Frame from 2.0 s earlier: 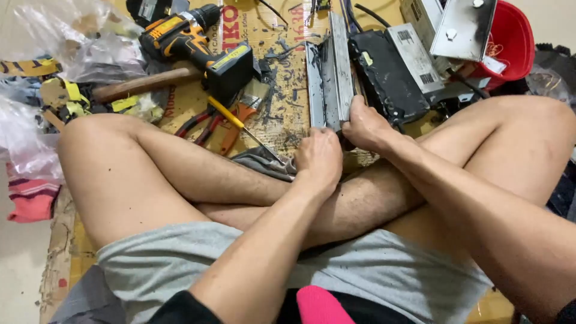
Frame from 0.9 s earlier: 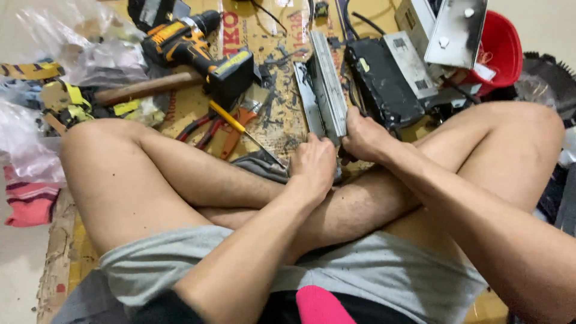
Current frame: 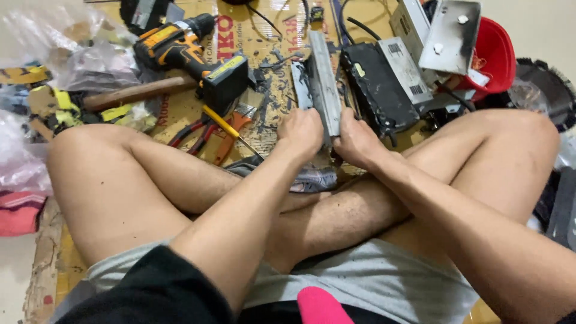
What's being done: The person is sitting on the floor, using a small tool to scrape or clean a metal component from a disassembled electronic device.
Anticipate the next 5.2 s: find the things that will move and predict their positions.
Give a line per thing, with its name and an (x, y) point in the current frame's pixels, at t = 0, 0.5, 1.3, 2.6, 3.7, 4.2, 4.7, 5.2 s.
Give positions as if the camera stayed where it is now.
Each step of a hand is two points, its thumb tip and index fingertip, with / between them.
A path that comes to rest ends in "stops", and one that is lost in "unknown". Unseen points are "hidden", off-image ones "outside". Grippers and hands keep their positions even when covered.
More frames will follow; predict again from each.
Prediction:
silver aluminum channel housing: (319, 88) (320, 89) (300, 103) (305, 101) (300, 98) stops
small wooden-handled scraping tool: hidden hidden (288, 162) (268, 103) (290, 109) (297, 114) (288, 107) (308, 139)
left hand: (309, 125)/(308, 128) (313, 140)/(314, 146) (295, 169)/(294, 160) (290, 109)/(285, 105) (307, 118)/(306, 116) (316, 127)/(311, 126) (305, 117)/(303, 113) (325, 150)/(324, 143)
right hand: (337, 134)/(345, 124) (335, 139)/(342, 127) (341, 137)/(329, 114) (343, 140)/(339, 124) (335, 143)/(332, 125) (338, 139)/(333, 117) (335, 141)/(330, 121) (338, 137)/(335, 122)

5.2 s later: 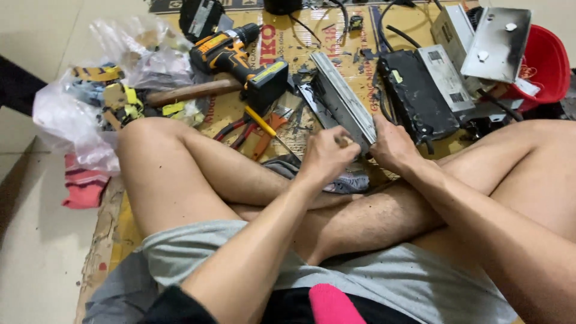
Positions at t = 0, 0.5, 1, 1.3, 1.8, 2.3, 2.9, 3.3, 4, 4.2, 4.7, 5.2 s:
silver aluminum channel housing: (338, 103) (339, 101) (341, 104) (340, 105) (339, 100) (339, 103) (337, 104) (337, 107) (342, 120) (341, 120) (336, 112) (334, 110)
small wooden-handled scraping tool: (343, 141) (342, 139) (322, 115) (319, 112) (344, 149) (338, 138) (337, 132) (323, 147) (322, 159) (326, 150) hidden hidden
left hand: (359, 152)/(358, 147) (358, 144)/(355, 149) (339, 118)/(338, 120) (336, 118)/(335, 116) (352, 150)/(356, 146) (347, 142)/(354, 139) (352, 144)/(352, 137) (335, 148)/(336, 140) (331, 166)/(331, 160) (332, 161)/(331, 159) (325, 110)/(325, 117) (325, 129)/(325, 128)
right hand: (372, 142)/(370, 128) (373, 141)/(369, 124) (373, 144)/(367, 127) (372, 144)/(367, 127) (369, 144)/(364, 126) (371, 143)/(364, 127) (368, 145)/(365, 130) (371, 145)/(367, 130) (350, 139)/(371, 132) (350, 151)/(367, 122) (349, 146)/(353, 104) (346, 150)/(350, 104)

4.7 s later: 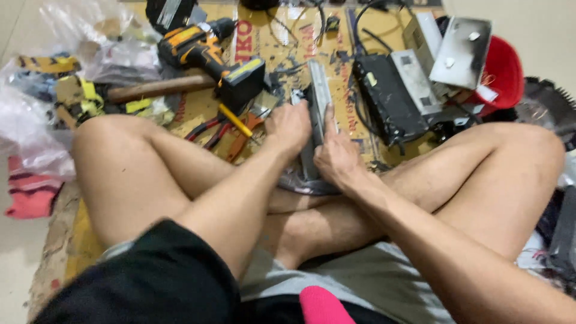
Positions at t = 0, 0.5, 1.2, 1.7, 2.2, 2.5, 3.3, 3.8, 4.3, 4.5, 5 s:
left hand: (302, 110)/(302, 117) (303, 129)/(302, 129) (301, 132)/(303, 130) (299, 127)/(302, 131) (296, 139)/(298, 139) (290, 131)/(295, 130) (311, 152)/(309, 145) (300, 128)/(303, 124) (305, 141)/(304, 136) (303, 133)/(303, 123) (304, 148)/(300, 144)
right hand: (326, 147)/(330, 105) (323, 151)/(327, 105) (325, 149)/(329, 102) (320, 151)/(320, 98) (316, 148)/(317, 97) (318, 147)/(317, 96) (320, 149)/(321, 97) (317, 146)/(317, 97) stops

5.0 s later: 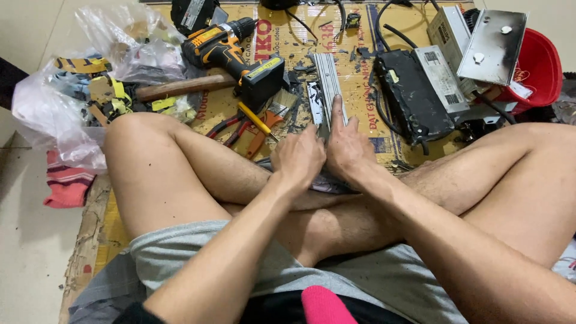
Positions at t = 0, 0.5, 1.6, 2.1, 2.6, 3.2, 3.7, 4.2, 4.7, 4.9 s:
silver aluminum channel housing: (326, 102) (327, 101) (337, 120) (337, 134) stops
small wooden-handled scraping tool: hidden hidden (307, 140) (292, 131) (287, 142) (303, 151) (283, 136) (295, 147) (283, 137) (280, 134)
left hand: (322, 146)/(319, 143) (328, 140)/(324, 143) (313, 152)/(313, 145) (293, 156)/(290, 150) (297, 163)/(298, 167) (312, 172)/(311, 174) (287, 156)/(287, 161) (302, 159)/(304, 158) (287, 143)/(287, 145) (284, 137)/(286, 142)
right hand: (333, 146)/(339, 98) (332, 147)/(338, 94) (366, 153)/(369, 128) (362, 148)/(368, 134) (362, 145)/(371, 135) stops

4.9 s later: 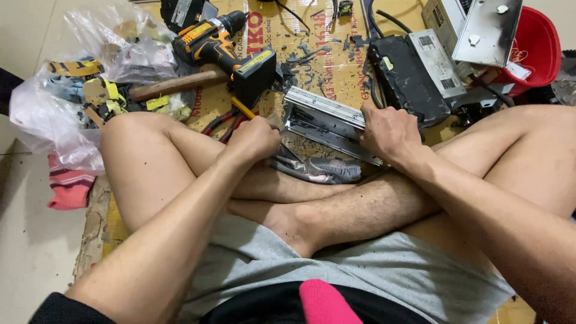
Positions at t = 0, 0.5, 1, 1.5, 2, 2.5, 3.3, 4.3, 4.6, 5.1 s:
small wooden-handled scraping tool: (275, 126) (277, 130) (277, 131) (282, 126) (283, 132) (286, 134) hidden hidden hidden hidden
left hand: (278, 129)/(282, 134) (274, 140)/(281, 141) (276, 141)/(282, 144) (284, 143)/(284, 142) (284, 145)/(287, 148) (290, 146)/(291, 147) (312, 157)/(312, 161) (290, 141)/(289, 148) (298, 143)/(299, 149) (315, 149)/(316, 156)

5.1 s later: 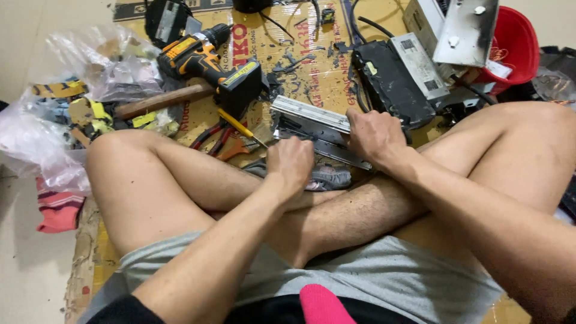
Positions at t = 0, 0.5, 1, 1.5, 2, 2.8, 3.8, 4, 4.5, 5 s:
left hand: (304, 157)/(305, 164) (290, 153)/(288, 159) (290, 154)/(287, 161) (291, 155)/(289, 162) (281, 147)/(279, 155) (287, 151)/(285, 158) (283, 146)/(281, 151) (290, 156)/(289, 163) (287, 155)/(288, 161) (319, 165)/(320, 169)

